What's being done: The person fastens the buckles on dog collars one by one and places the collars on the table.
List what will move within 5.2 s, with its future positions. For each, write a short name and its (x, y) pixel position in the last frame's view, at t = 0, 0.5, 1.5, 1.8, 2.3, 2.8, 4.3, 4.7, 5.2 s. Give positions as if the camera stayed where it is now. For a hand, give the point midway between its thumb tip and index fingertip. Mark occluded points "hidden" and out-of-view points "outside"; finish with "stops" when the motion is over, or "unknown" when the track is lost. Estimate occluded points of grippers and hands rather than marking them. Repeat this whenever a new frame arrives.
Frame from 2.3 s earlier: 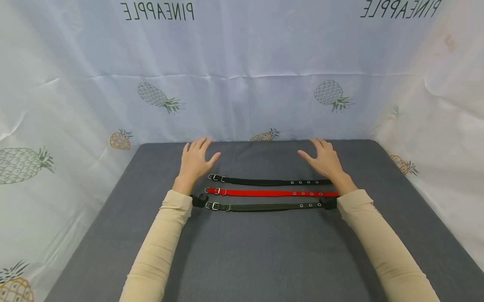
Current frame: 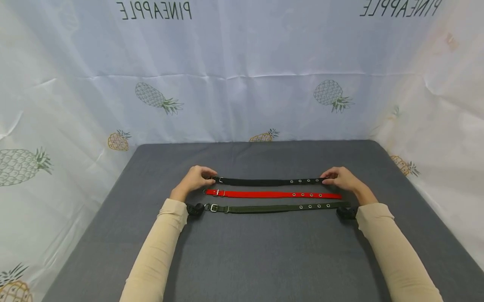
black dog collar: (268, 183) (266, 175) (263, 163) (264, 166) (263, 176) (265, 185) (264, 190) stops
left hand: (214, 179) (210, 174) (204, 158) (206, 158) (221, 164) (235, 162) (255, 175) (256, 177) (258, 178)
right hand: (324, 182) (323, 175) (322, 161) (319, 157) (307, 153) (292, 157) (265, 173) stops

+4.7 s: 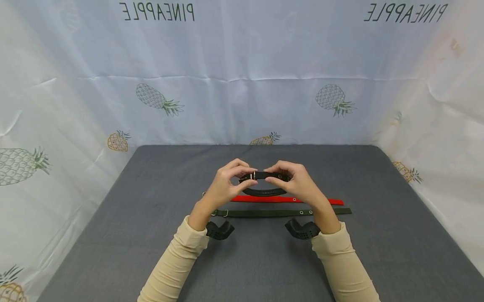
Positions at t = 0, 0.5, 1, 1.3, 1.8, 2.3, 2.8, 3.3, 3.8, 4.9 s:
black dog collar: (265, 193) (265, 193) (263, 198) (265, 197) (264, 195) (262, 194) (257, 199) stops
left hand: (257, 181) (259, 182) (260, 183) (258, 182) (255, 179) (255, 178) (256, 178) (253, 173) stops
right hand: (266, 180) (264, 180) (257, 180) (261, 176) (263, 175) (262, 176) (257, 177) stops

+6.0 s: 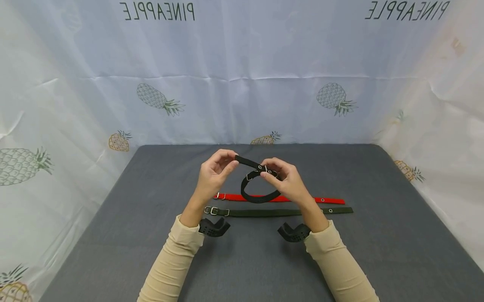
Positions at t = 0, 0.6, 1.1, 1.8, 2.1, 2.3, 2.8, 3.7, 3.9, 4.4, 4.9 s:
left hand: (237, 161) (241, 163) (254, 172) (255, 174) (255, 175) (255, 175) (256, 177) stops

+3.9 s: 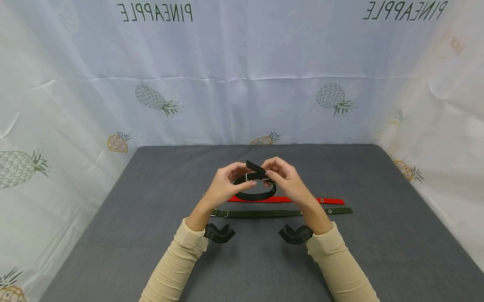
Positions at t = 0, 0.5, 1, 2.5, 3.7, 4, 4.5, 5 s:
right hand: (264, 171) (265, 169) (264, 169) (264, 181) (262, 179) (261, 181) (261, 184) (264, 175)

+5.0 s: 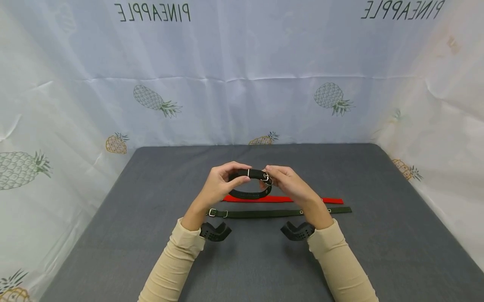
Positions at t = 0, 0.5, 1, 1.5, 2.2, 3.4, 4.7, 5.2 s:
black dog collar: (249, 195) (247, 194) (248, 191) (246, 178) (233, 154) (222, 160) stops
left hand: (250, 176) (244, 171) (239, 167) (214, 155) (207, 154) (209, 154) (209, 154) (216, 158)
right hand: (263, 175) (265, 177) (264, 174) (260, 164) (241, 157) (224, 173) (218, 180) (233, 179)

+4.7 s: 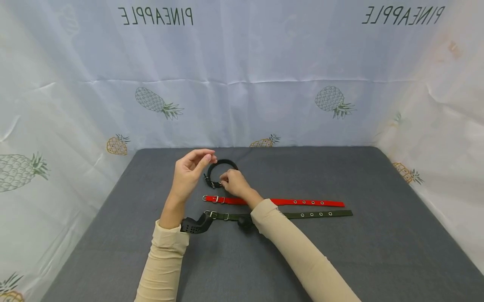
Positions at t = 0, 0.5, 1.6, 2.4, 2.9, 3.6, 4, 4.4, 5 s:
red dog collar: (276, 201) (276, 201) (276, 201) (276, 202) (275, 205) (273, 195) (272, 186) stops
left hand: (211, 156) (218, 161) (213, 196) (216, 203) (214, 204) (210, 192) (207, 184) (207, 182) (215, 185)
right hand: (219, 182) (235, 181) (307, 198) (321, 208) (323, 207) (325, 196) (327, 193) (328, 192) (319, 179)

